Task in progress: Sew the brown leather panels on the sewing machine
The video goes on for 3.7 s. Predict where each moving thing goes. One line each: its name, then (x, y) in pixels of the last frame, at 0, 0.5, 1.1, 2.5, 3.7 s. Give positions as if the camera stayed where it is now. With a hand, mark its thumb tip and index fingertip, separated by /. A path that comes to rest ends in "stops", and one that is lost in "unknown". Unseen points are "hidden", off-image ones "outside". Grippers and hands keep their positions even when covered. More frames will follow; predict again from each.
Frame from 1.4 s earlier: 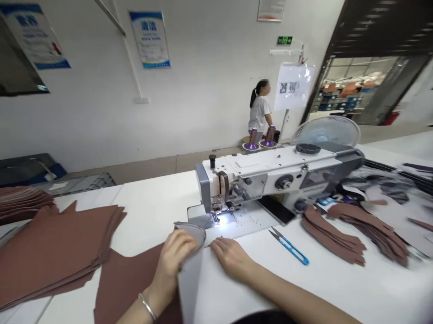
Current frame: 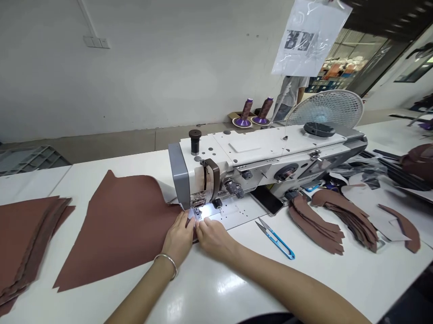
large brown leather panel: (116, 227) (123, 221) (124, 219) (124, 216) (120, 210)
left hand: (190, 225)/(193, 220) (193, 222)/(197, 216) (195, 229)/(198, 221) (195, 221)/(196, 216) (188, 213)/(192, 214)
right hand: (200, 233)/(196, 229) (203, 230)/(199, 227) (204, 234)/(203, 236) (203, 225)/(199, 223) (205, 225)/(198, 217)

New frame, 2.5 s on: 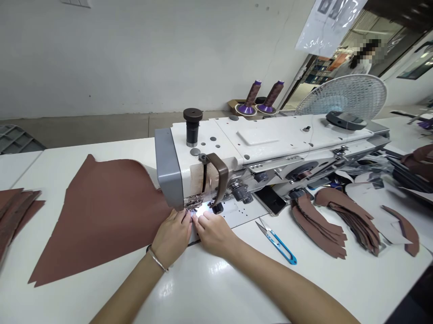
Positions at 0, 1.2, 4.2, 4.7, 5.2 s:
large brown leather panel: (103, 216) (99, 208) hidden hidden (89, 243)
small curved gray-backed leather strip: hidden hidden (429, 203) (267, 225) (117, 246)
left hand: (190, 221)/(191, 214) (182, 211)/(186, 212) unknown
right hand: (198, 225)/(194, 221) (201, 224)/(193, 216) (419, 212)/(420, 216) (255, 286)/(252, 268) outside

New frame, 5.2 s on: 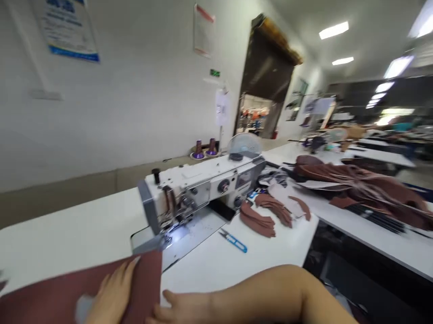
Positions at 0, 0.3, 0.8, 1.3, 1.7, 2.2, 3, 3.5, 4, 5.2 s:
large brown leather panel: (74, 295) outside outside (100, 316) (99, 314) (98, 316) (105, 291) (106, 293) (106, 284) (107, 269)
small curved gray-backed leather strip: (101, 293) (117, 293) (144, 271) (155, 264) (155, 262) (157, 265) (161, 252) (164, 252) (164, 251) (168, 243)
left hand: (124, 283)/(136, 265) (130, 285)/(142, 266) (154, 268)/(161, 253) (163, 260)/(168, 246) (164, 260)/(169, 246) (165, 263)/(168, 256) (167, 253)/(171, 253) (162, 254)/(168, 249) (158, 252)/(165, 250) (167, 248)/(168, 250)
right hand: outside outside/(135, 322) (162, 288)/(156, 282) (169, 283)/(167, 281) (170, 279)/(168, 278) (174, 276)/(171, 276) (173, 268)/(172, 268) (174, 268)/(175, 271) (174, 266)/(175, 269) (174, 263)/(171, 259)

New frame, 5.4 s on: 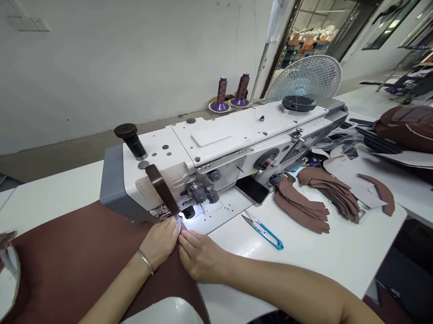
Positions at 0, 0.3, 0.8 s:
large brown leather panel: (91, 259) (86, 254) (80, 241)
left hand: (175, 231)/(178, 229) (174, 228)/(176, 227) (167, 226)/(174, 221)
right hand: (182, 255)/(179, 247) (181, 259)/(179, 251) (173, 264)/(170, 251)

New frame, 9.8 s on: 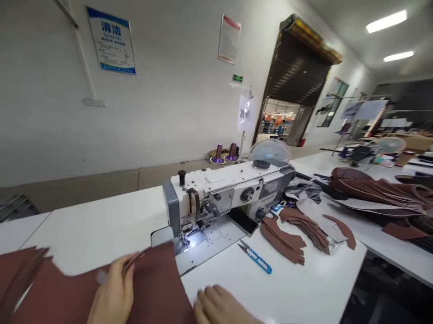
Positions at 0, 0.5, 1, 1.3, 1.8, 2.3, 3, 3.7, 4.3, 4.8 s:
large brown leather panel: (101, 295) (86, 306) (114, 300) (119, 300) (124, 297) (127, 294) (133, 291) (133, 278) (132, 273) (132, 269)
small curved gray-backed leather strip: (122, 268) (152, 258) (160, 266) (163, 265) (165, 263) (167, 263) (173, 262) (174, 252) (176, 250) (182, 245)
left hand: (135, 266)/(141, 256) (159, 260)/(169, 252) (174, 261)/(179, 250) (176, 262)/(181, 249) (180, 258)/(184, 248) (181, 256)/(185, 247) (182, 258)/(186, 249) (181, 251)/(184, 248) (182, 250)/(183, 253) (186, 249)/(186, 252)

